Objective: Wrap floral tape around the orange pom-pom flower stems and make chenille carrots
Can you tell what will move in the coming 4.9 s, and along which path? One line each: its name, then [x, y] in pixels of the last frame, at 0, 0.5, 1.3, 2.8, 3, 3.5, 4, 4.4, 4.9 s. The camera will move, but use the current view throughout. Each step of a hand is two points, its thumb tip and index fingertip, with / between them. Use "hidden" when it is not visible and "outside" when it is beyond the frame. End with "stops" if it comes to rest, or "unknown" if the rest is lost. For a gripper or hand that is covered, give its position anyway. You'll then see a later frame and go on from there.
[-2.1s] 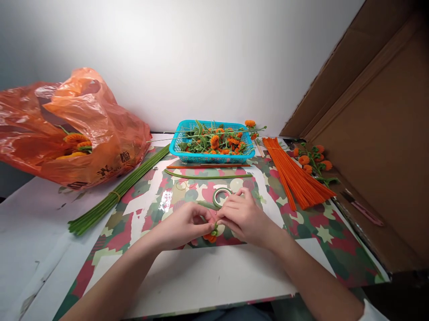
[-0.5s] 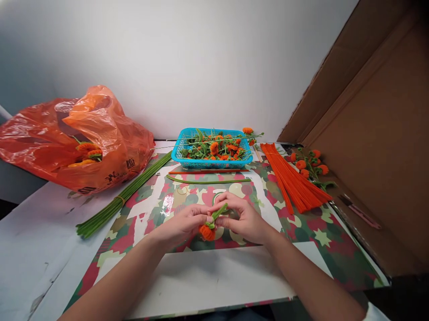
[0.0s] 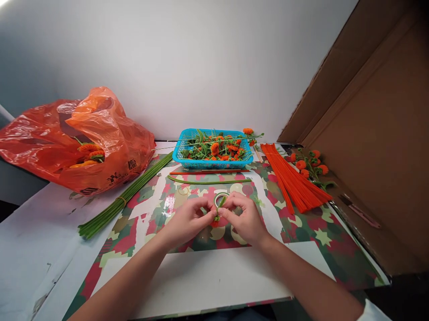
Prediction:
orange pom-pom flower with short green stem: [217, 215] [216, 217] [216, 217] [215, 223] [217, 214] [219, 211] [221, 214] [223, 212] [219, 220]
left hand: [219, 211]/[214, 219] [214, 204]/[216, 216] [222, 214]/[214, 222] [222, 214]/[215, 223] [216, 211]/[213, 219] [217, 208]/[216, 214] [217, 215]/[220, 220] [220, 212]/[223, 217] [221, 208]/[223, 217]
right hand: [220, 209]/[224, 217] [220, 207]/[225, 214] [220, 209]/[222, 215] [219, 208]/[227, 214] [220, 207]/[226, 213] [224, 210]/[227, 213] [224, 214]/[231, 220] [227, 202]/[232, 216] [222, 206]/[222, 212]

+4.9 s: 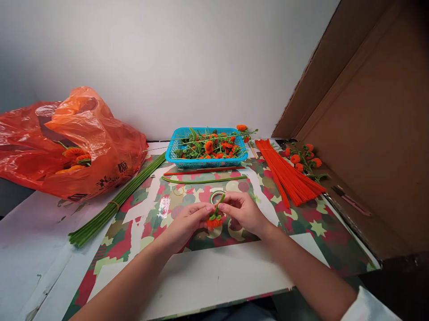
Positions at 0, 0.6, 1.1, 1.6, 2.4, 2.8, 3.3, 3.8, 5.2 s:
orange pom-pom flower with short green stem: [214, 219] [213, 206] [215, 208] [213, 206] [214, 207] [208, 212] [207, 213] [210, 201] [212, 206]
left hand: [216, 207]/[219, 215] [216, 211]/[211, 199] [210, 207]/[215, 210] [211, 205]/[211, 209] [211, 202]/[219, 198] [206, 208]/[213, 210] [210, 210]/[210, 214] [209, 200]/[208, 202] [213, 201]/[212, 203]
right hand: [217, 205]/[218, 211] [220, 203]/[222, 207] [218, 209]/[221, 218] [219, 205]/[223, 217] [217, 206]/[219, 215] [214, 211]/[217, 219] [214, 212]/[217, 221] [217, 200]/[220, 211] [218, 204]/[224, 216]

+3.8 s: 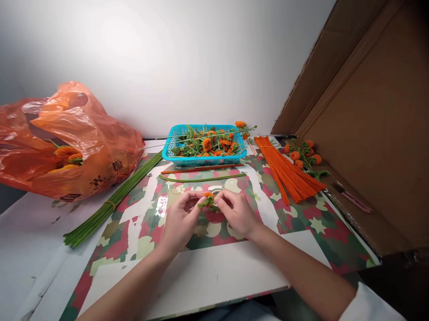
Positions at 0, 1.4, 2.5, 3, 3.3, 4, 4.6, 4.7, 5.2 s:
orange pom-pom flower with short green stem: [208, 200] [211, 204] [212, 206] [191, 191] [196, 194] [211, 204] stops
roll of green floral tape: [216, 193] [216, 193] [216, 193] [231, 192] [223, 195] [226, 192] stops
left hand: [207, 199]/[207, 200] [211, 199]/[211, 201] [210, 204]/[214, 202] [194, 187]/[189, 188] [196, 189]/[194, 190] [210, 203]/[215, 202] [214, 205]/[215, 203] [212, 202]/[214, 205] [213, 203]/[212, 205]
right hand: [216, 199]/[219, 210] [217, 203]/[222, 214] [215, 200]/[216, 212] [236, 199]/[234, 198] [219, 203]/[219, 201] [215, 201]/[216, 204] stops

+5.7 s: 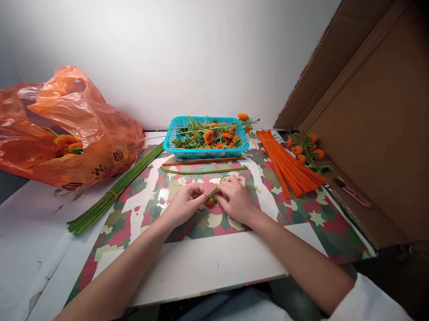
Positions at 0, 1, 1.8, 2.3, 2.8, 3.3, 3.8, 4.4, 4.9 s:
orange pom-pom flower with short green stem: [210, 199] [211, 198] [212, 196] [213, 195] [214, 195] [212, 197] [214, 195] stops
left hand: [213, 194]/[209, 200] [211, 196]/[209, 200] [213, 193]/[208, 193] [212, 193]/[212, 193] [214, 194]/[215, 194] [214, 192]/[213, 196] [214, 190]/[213, 190] [215, 194]/[209, 188] [215, 191]/[212, 186]

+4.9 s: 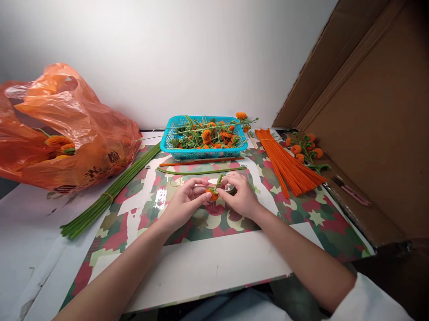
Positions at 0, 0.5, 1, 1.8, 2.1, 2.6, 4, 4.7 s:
left hand: [214, 192]/[210, 186] [216, 193]/[214, 193] [215, 195]/[212, 197] [215, 192]/[212, 193] [217, 196]/[213, 190] [214, 191]/[210, 190] [212, 187]/[213, 191] [214, 189]/[214, 191]
right hand: [218, 189]/[221, 193] [217, 192]/[221, 196] [215, 195]/[220, 198] [218, 193]/[221, 184] [218, 191]/[222, 181] [218, 191]/[222, 180] [218, 186]/[227, 172] [217, 185]/[228, 172]

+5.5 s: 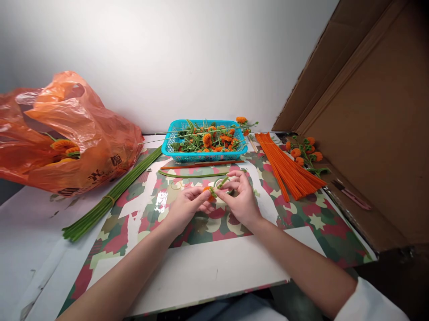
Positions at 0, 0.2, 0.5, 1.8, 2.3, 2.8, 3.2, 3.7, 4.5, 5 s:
orange pom-pom flower with short green stem: [210, 193] [209, 196] [212, 191] [210, 193] [210, 191] [209, 192] [206, 194] [204, 201] [206, 201] [202, 209]
left hand: [213, 190]/[213, 197] [211, 187]/[212, 200] [218, 200]/[212, 183] [209, 188]/[212, 198] [212, 197]/[210, 187] [211, 191]/[212, 185] [213, 194]/[211, 189] [216, 201]/[209, 202] [212, 198]/[207, 203] [210, 202]/[207, 210]
right hand: [215, 189]/[227, 177] [214, 193]/[225, 179] [218, 190]/[230, 178] [217, 192]/[228, 179] [215, 191]/[218, 184] [215, 191]/[214, 191] [213, 194]/[211, 195] [213, 199]/[211, 204] [212, 198]/[208, 189] [214, 200]/[209, 203]

